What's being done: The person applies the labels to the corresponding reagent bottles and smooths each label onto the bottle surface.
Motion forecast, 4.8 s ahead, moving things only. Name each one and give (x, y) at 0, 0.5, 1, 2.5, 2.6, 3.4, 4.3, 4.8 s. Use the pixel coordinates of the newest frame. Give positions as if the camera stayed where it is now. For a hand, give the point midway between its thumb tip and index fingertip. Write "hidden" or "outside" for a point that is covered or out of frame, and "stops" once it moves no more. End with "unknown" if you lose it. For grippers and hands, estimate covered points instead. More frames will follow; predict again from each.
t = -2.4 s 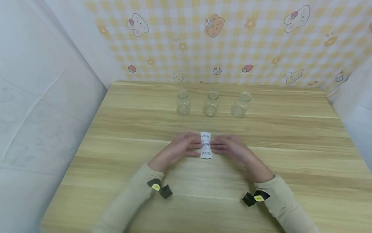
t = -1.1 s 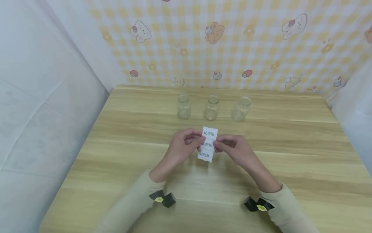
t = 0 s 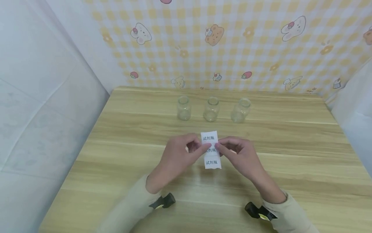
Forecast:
small white printed label: (209, 138) (209, 139) (210, 139) (213, 140) (213, 140) (208, 140) (204, 137) (198, 129)
left hand: (203, 150) (209, 147) (210, 148) (210, 147) (209, 146) (203, 140) (197, 136) (191, 130)

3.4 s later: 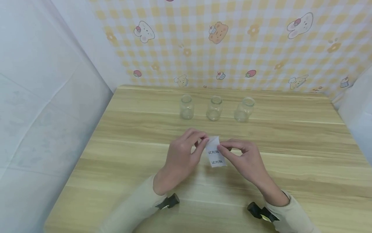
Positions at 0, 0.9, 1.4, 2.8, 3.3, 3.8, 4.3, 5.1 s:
white label backing strip: (215, 152) (215, 151) (214, 150) (203, 157) stops
small white printed label: (211, 139) (207, 136) (201, 128) (212, 140) stops
left hand: (206, 140) (200, 135) (194, 130) (208, 142) (210, 145) (203, 137) (203, 136) (205, 139)
right hand: (216, 148) (216, 148) (215, 148) (214, 140) stops

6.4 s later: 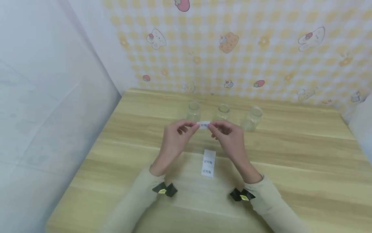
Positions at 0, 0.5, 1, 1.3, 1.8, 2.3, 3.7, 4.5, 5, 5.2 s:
small white printed label: (203, 125) (196, 112) (193, 114) (193, 117) (193, 119) stops
left hand: (196, 126) (188, 114) (187, 115) (187, 117) (187, 120) stops
right hand: (207, 126) (198, 112) (196, 113) (195, 117) (195, 121) stops

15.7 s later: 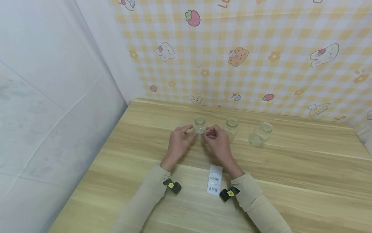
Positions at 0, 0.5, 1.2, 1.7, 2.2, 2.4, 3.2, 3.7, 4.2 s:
white label backing strip: (214, 180) (214, 180) (214, 180) (214, 180) (214, 180) (214, 180) (219, 180) (223, 174) (235, 157)
left hand: (193, 130) (192, 129) (189, 129) (188, 129) (186, 144) (193, 152) (214, 173) (216, 169) (227, 153)
right hand: (203, 135) (204, 135) (204, 135) (204, 135) (203, 142) (206, 147) (228, 176) (228, 170) (247, 159)

